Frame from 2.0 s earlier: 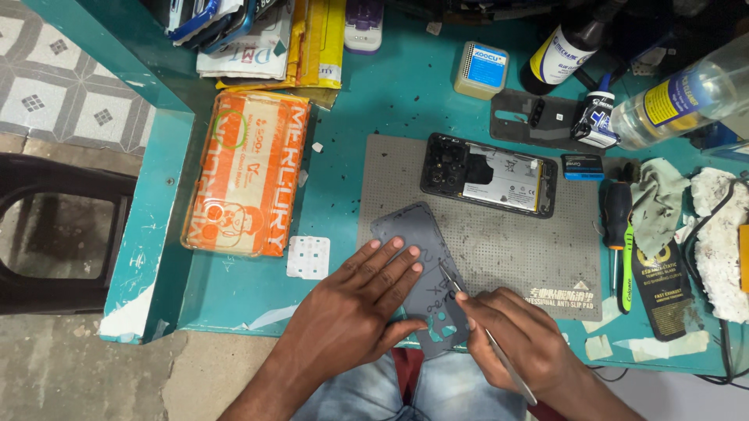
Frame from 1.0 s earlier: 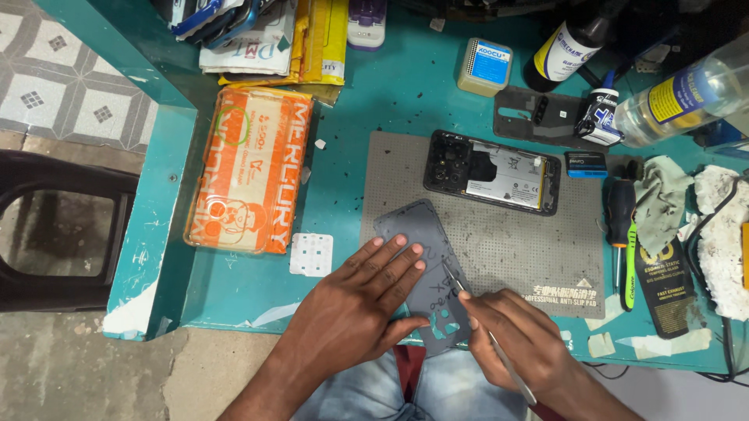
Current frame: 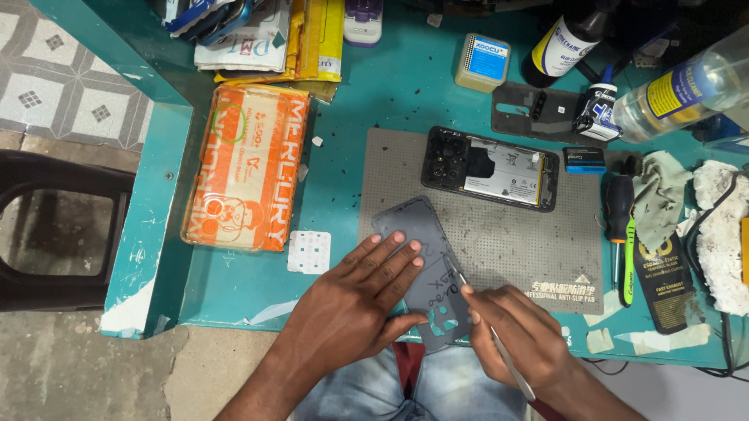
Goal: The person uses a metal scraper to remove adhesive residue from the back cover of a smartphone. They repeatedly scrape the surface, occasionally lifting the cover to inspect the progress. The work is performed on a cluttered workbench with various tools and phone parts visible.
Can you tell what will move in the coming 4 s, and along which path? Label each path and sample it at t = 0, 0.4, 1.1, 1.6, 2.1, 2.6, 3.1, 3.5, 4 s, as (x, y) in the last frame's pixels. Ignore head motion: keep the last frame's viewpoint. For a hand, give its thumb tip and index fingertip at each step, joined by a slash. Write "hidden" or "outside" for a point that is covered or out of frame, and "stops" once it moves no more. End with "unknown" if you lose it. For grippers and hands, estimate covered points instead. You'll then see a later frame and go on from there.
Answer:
metal scraper: (491, 330) (485, 330) (498, 331) (501, 338) (489, 367) (519, 347) (497, 332) (492, 319) (504, 327)
left hand: (423, 323)/(416, 263) (423, 323)/(416, 263) (424, 324)/(417, 263) (423, 324)/(416, 264) (406, 315)/(420, 291) (364, 282)/(385, 248) (410, 294)/(413, 257) (408, 294)/(408, 258) (407, 297)/(406, 261)
right hand: (481, 309)/(472, 282) (477, 316)/(468, 287) (488, 309)/(480, 286) (488, 313)/(478, 291) (481, 349)/(463, 335) (499, 314)/(493, 301) (485, 310)/(477, 284) (481, 303)/(472, 277) (492, 307)/(481, 283)

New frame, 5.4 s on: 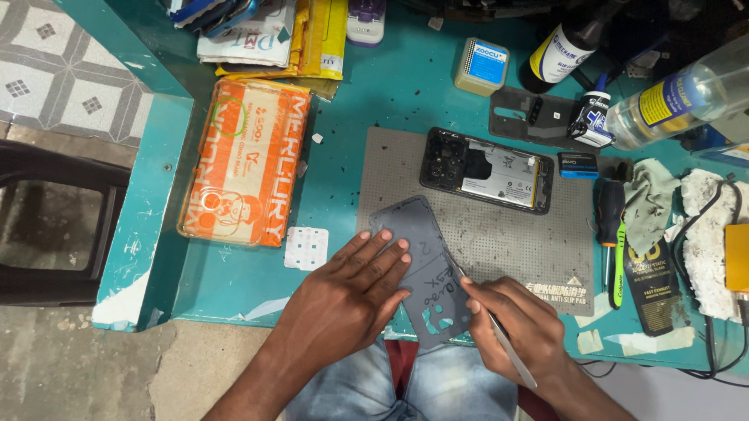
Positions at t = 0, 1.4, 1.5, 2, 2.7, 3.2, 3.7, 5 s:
metal scraper: (491, 319) (491, 318) (489, 314) (496, 321) (486, 304) (486, 296) (481, 305) (478, 299)
left hand: (402, 298)/(402, 261) (403, 299)/(403, 262) (403, 299)/(404, 262) (403, 301)/(401, 263) (404, 302)/(402, 262) (414, 285)/(400, 266) (412, 278)/(403, 245) (411, 278)/(403, 244)
right hand: (478, 301)/(470, 278) (477, 301)/(469, 277) (474, 300)/(467, 275) (476, 300)/(470, 276) (469, 289)/(461, 262) (469, 288)/(460, 259) (463, 293)/(455, 266) (462, 285)/(454, 260)

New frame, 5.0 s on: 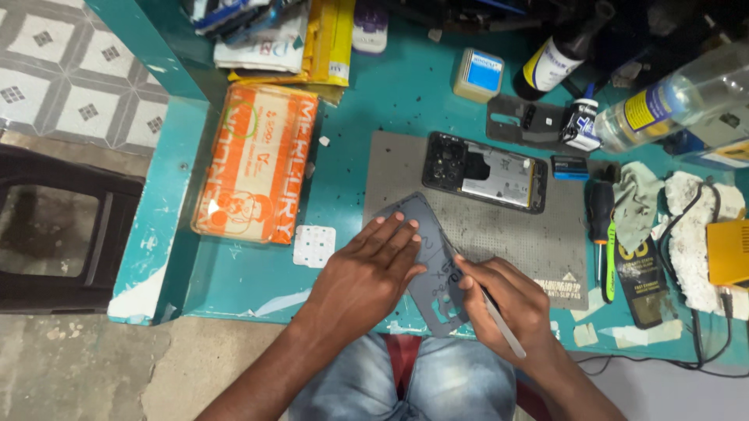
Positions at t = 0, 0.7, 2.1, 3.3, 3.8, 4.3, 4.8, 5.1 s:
metal scraper: (482, 292) (488, 297) (498, 320) (491, 303) (485, 298) (488, 296) (489, 290) (489, 289)
left hand: (418, 275)/(410, 242) (420, 275)/(412, 242) (392, 268)/(400, 256) (428, 292)/(414, 241) stops
right hand: (467, 280)/(459, 257) (469, 281)/(464, 258) (484, 310)/(469, 289) (478, 286)/(469, 262) (475, 289)/(462, 257) (472, 278)/(467, 257) stops

